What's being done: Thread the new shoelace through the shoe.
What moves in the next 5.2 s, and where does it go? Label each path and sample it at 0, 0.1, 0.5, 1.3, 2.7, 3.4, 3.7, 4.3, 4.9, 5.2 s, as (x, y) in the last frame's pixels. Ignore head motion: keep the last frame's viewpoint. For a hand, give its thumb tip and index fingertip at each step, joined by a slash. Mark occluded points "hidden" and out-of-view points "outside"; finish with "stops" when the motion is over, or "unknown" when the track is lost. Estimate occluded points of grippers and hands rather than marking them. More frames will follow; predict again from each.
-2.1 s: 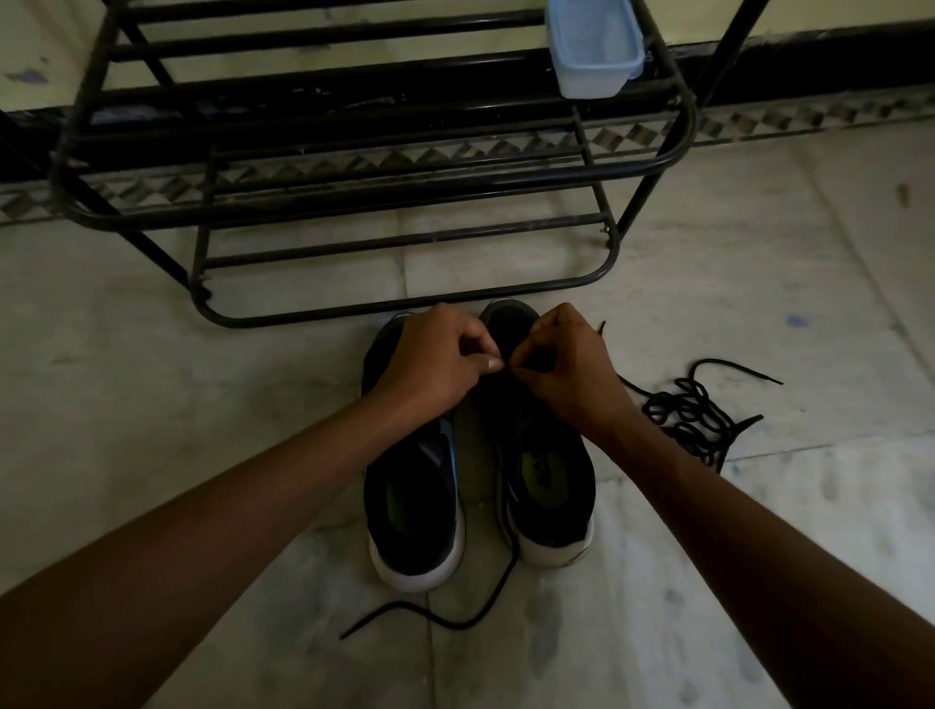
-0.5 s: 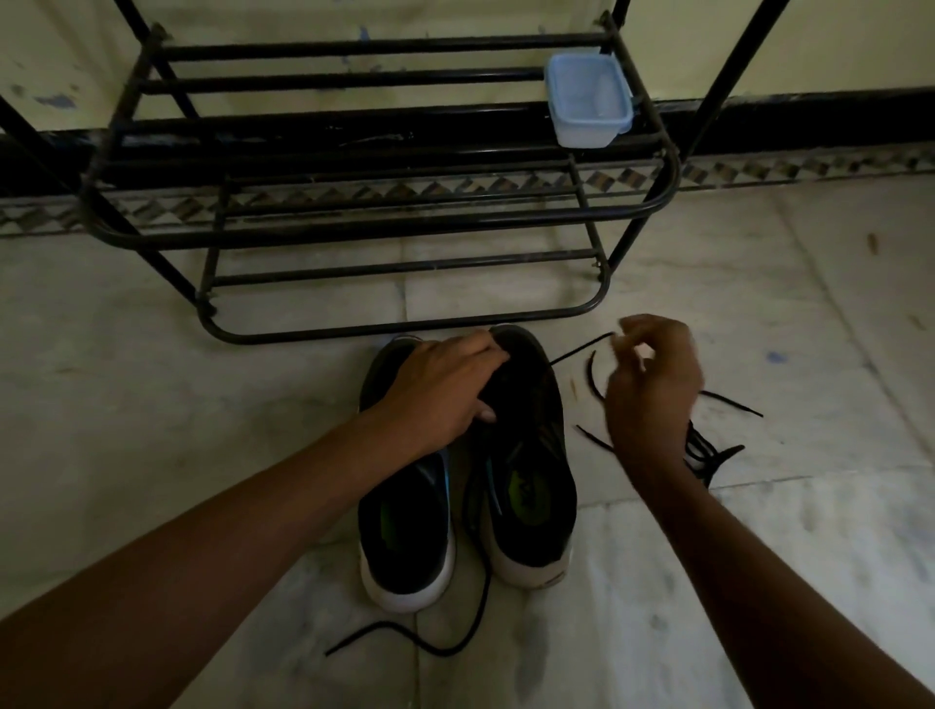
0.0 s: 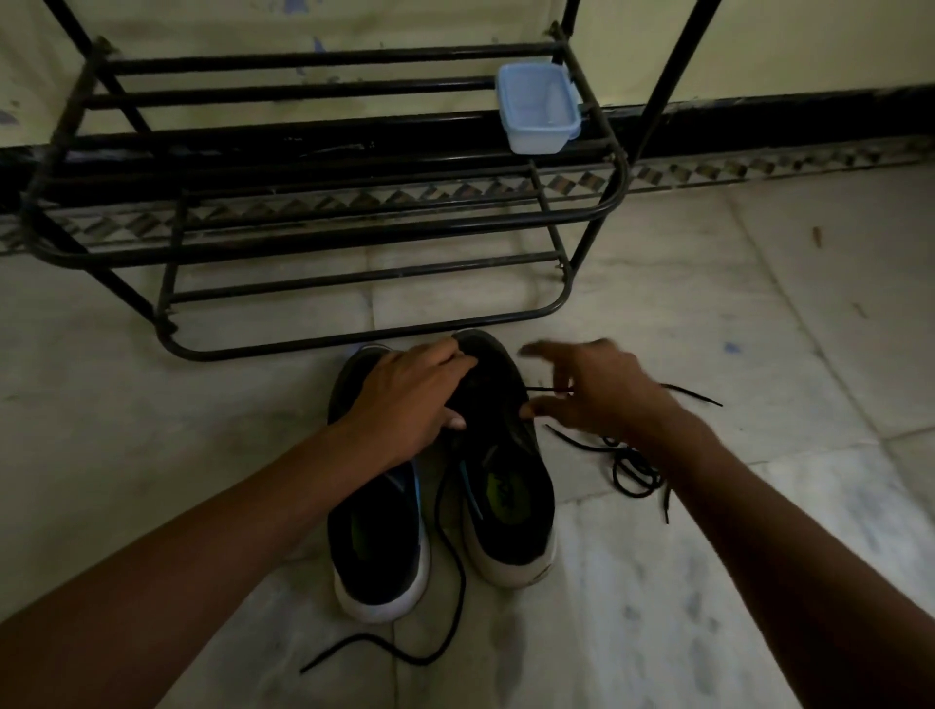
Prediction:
black shoelace: (443, 526) (445, 528) (441, 520) (448, 499) (411, 431) (427, 514) (431, 505) (390, 440) (568, 90) (538, 96)
left hand: (468, 414)/(478, 342) (469, 415)/(479, 342) (466, 417)/(478, 343) (456, 338)/(452, 346) (301, 450)/(286, 452) (288, 485)/(297, 467) (308, 476)/(295, 474) (336, 226)/(367, 238) outside outside
right hand: (528, 401)/(536, 367) (535, 376)/(537, 380) (643, 296)/(643, 313) (557, 306)/(552, 332) (368, 532)/(380, 534) (344, 657)/(316, 635) (362, 692)/(341, 687) (505, 256)/(508, 273) unknown

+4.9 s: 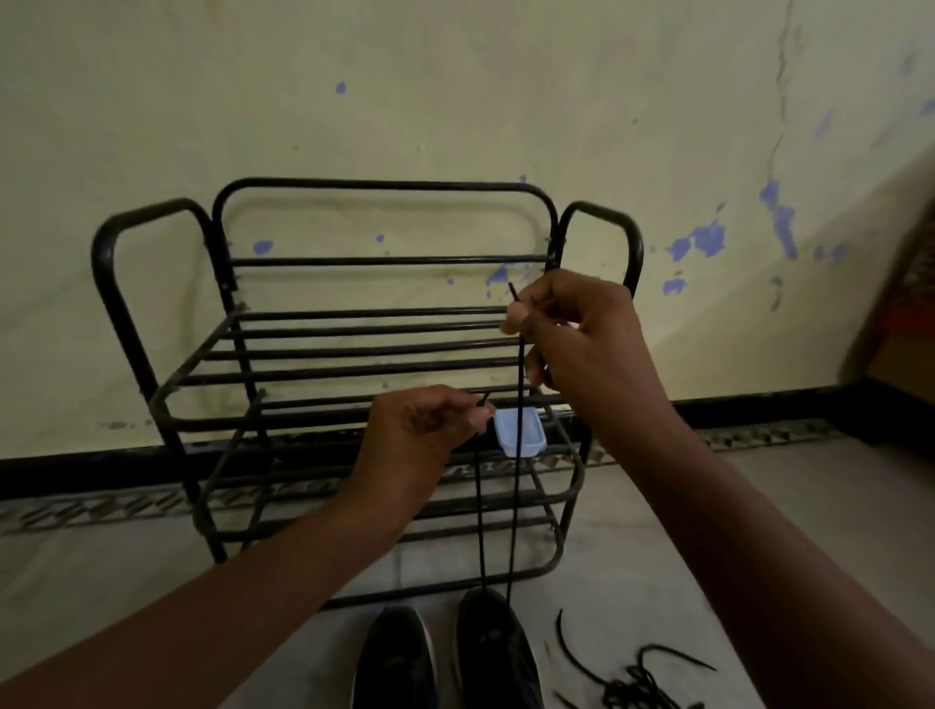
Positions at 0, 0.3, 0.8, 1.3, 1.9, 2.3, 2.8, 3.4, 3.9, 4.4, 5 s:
black shoelace: (514, 490) (504, 491) (526, 612) (454, 653) (514, 619) (512, 622) (513, 627) (453, 704) (452, 556) (493, 482) (499, 481)
left hand: (480, 418)/(489, 414) (483, 414)/(486, 413) (466, 528)/(463, 541) (454, 602)/(469, 600) (497, 633)/(499, 632) (474, 600)/(474, 610) (485, 634)/(482, 646) (443, 574)/(462, 578) (460, 432)/(466, 430) (476, 358)/(479, 351) (492, 364)/(490, 350)
right hand: (523, 304)/(519, 319) (516, 301)/(514, 317) (530, 518)/(526, 530) (488, 638)/(488, 639) (511, 681)/(511, 679) (505, 681)/(504, 680) (503, 684)/(500, 678) (522, 639)/(520, 644) (533, 428)/(531, 444) (516, 364)/(513, 366) (519, 362)/(513, 363)

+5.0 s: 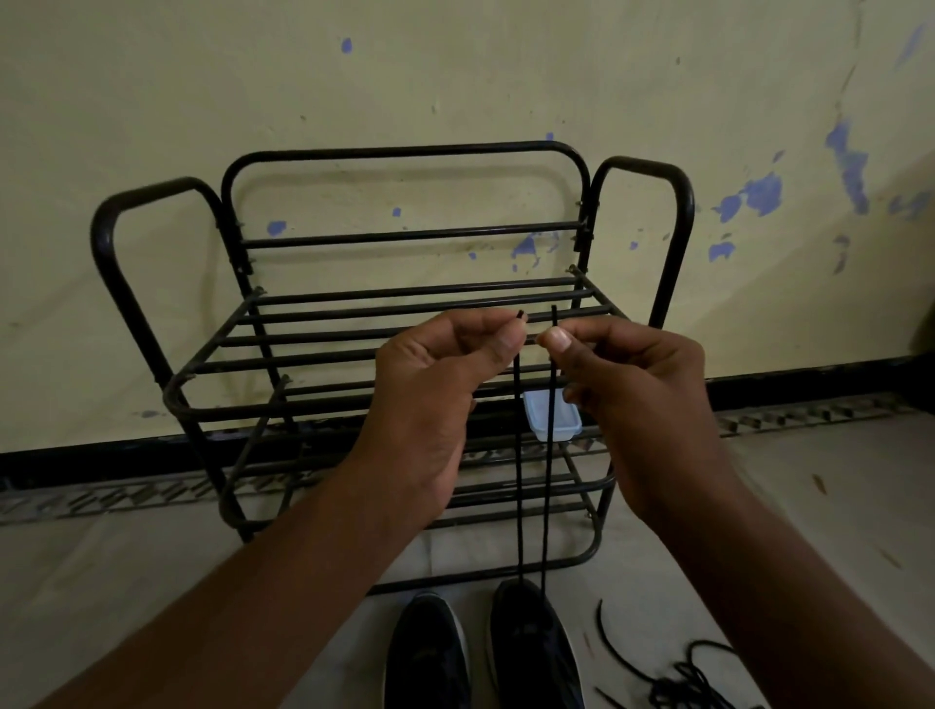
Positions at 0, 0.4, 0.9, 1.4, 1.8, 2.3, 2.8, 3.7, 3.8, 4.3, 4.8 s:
black shoelace: (533, 475) (502, 539) (557, 615) (535, 662) (549, 611) (548, 623) (505, 602) (480, 564) (469, 561) (508, 608) (502, 623)
left hand: (521, 340)/(519, 325) (502, 369)/(509, 361) (509, 669)/(515, 619) outside/(506, 694) outside (544, 648)/(530, 614) (444, 607)/(457, 599) (439, 544)/(443, 537) (418, 531)/(427, 519) (521, 651)/(511, 586) (497, 622)/(500, 617)
right hand: (553, 337)/(547, 339) (584, 365)/(572, 379) (566, 612)/(546, 589) (559, 622)/(557, 620) (562, 593)/(562, 601) (554, 600)/(556, 602) (575, 578)/(564, 556) (526, 577)/(526, 567) (526, 573)/(527, 568) (524, 604)/(520, 594) (521, 612)/(513, 598)

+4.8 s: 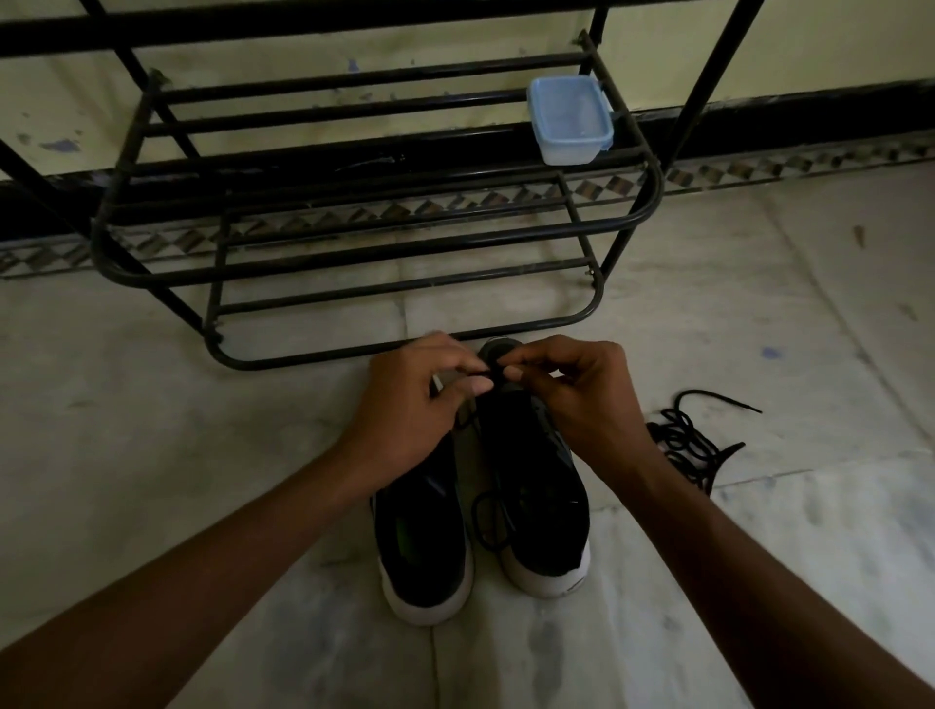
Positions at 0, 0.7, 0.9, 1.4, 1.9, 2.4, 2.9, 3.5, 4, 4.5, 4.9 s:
black shoelace: (489, 383) (504, 413) (504, 419) (505, 419) (507, 423) (518, 418) (548, 409) (555, 412) (547, 402) (528, 475) (496, 517)
left hand: (484, 382)/(488, 377) (491, 403)/(495, 395) (498, 402)/(500, 403) (500, 409)/(506, 403) (502, 415)/(508, 412) (501, 422)/(520, 375) (500, 425)/(514, 372) (497, 425)/(513, 375) (497, 430)/(513, 379) (511, 466)/(520, 464) (481, 451)/(463, 470)
right hand: (513, 372)/(504, 358) (531, 415)/(524, 405) (530, 421)/(514, 406) (524, 421)/(507, 410) (518, 415)/(509, 410) (548, 414)/(528, 405) (589, 367)/(587, 363) (637, 335)/(629, 352) (592, 370)/(588, 375) (553, 443)/(559, 486) (591, 507)/(603, 501)

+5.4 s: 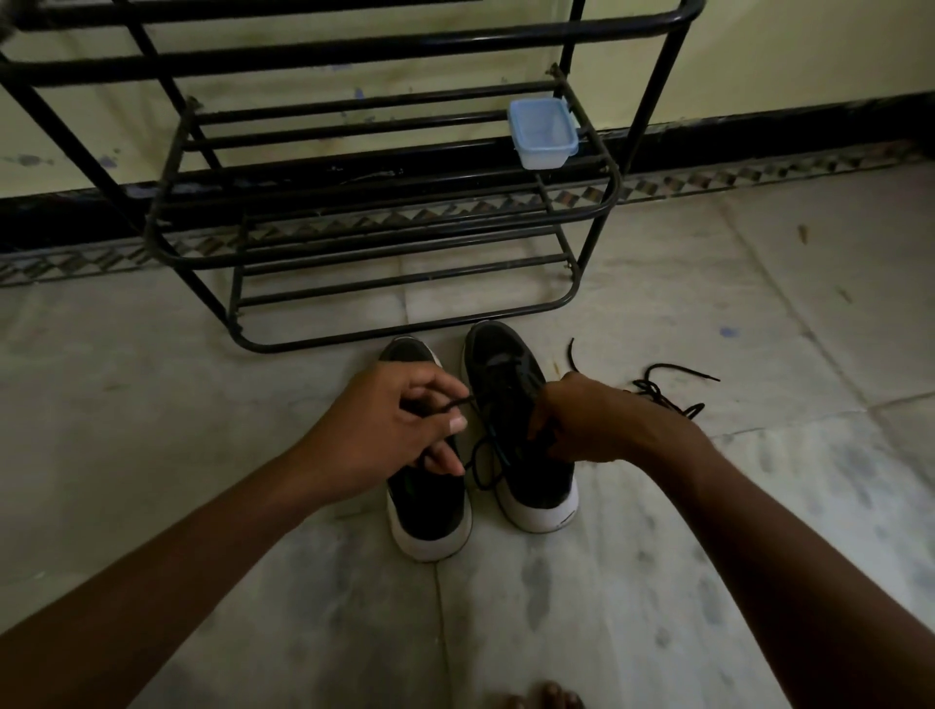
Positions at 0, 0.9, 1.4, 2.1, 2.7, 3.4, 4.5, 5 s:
black shoelace: (486, 439) (531, 336) (546, 337) (536, 329) (548, 343) (525, 317) (522, 369) (527, 375)
left hand: (459, 418)/(465, 396) (530, 383)/(533, 338) (504, 347)/(504, 337) (484, 312)/(486, 303) (542, 376)/(559, 317) (505, 313)/(501, 265) (510, 379)/(516, 372) (510, 380)/(515, 371)
right hand: (548, 444)/(525, 436) (561, 296)/(557, 308) (618, 311)/(642, 284) (632, 372)/(639, 379) (564, 327)/(558, 331) (562, 365)/(556, 359) (529, 376)/(529, 372) (520, 376)/(528, 373)

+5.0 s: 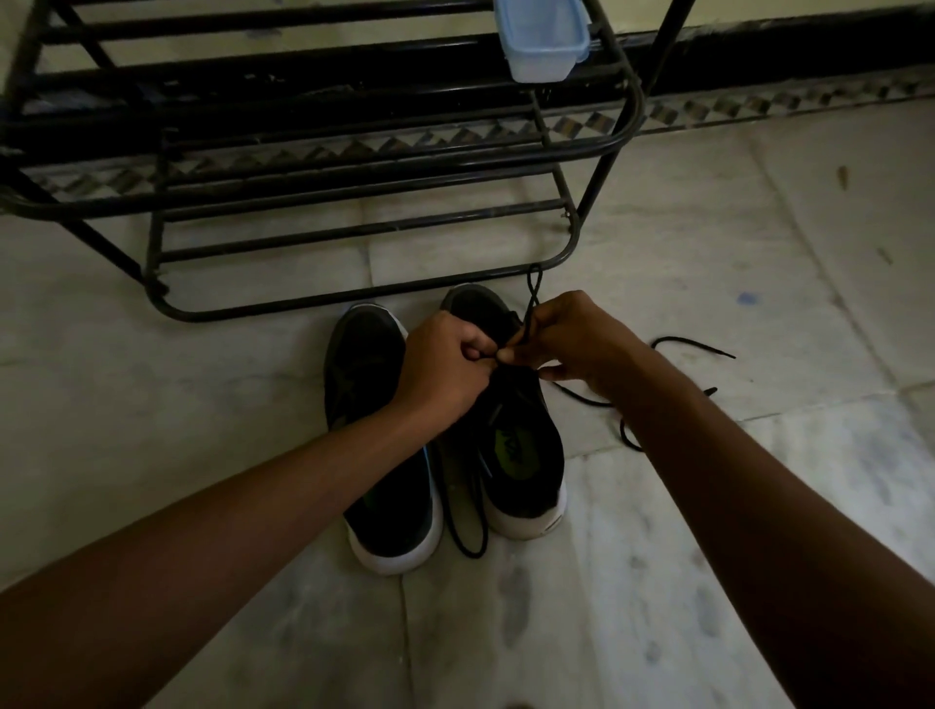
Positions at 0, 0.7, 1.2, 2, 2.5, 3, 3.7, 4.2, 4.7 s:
black shoelace: (511, 355) (503, 348) (506, 350) (475, 447) (496, 431) (505, 435) (448, 376) (500, 291) (535, 289)
left hand: (491, 360)/(498, 350) (444, 313)/(454, 314) (485, 317)/(464, 346) (491, 342)/(500, 387) (497, 402)/(491, 426) (501, 415)/(476, 416) (452, 290)/(448, 284) (435, 252)/(434, 241) (488, 368)/(489, 367)
right hand: (503, 356)/(514, 352) (529, 408)/(524, 360) (535, 404)/(525, 360) (523, 402)/(527, 348) (535, 428)/(510, 414) (534, 453)/(510, 441) (447, 418)/(448, 431) (583, 338)/(587, 343) (557, 355)/(555, 345)

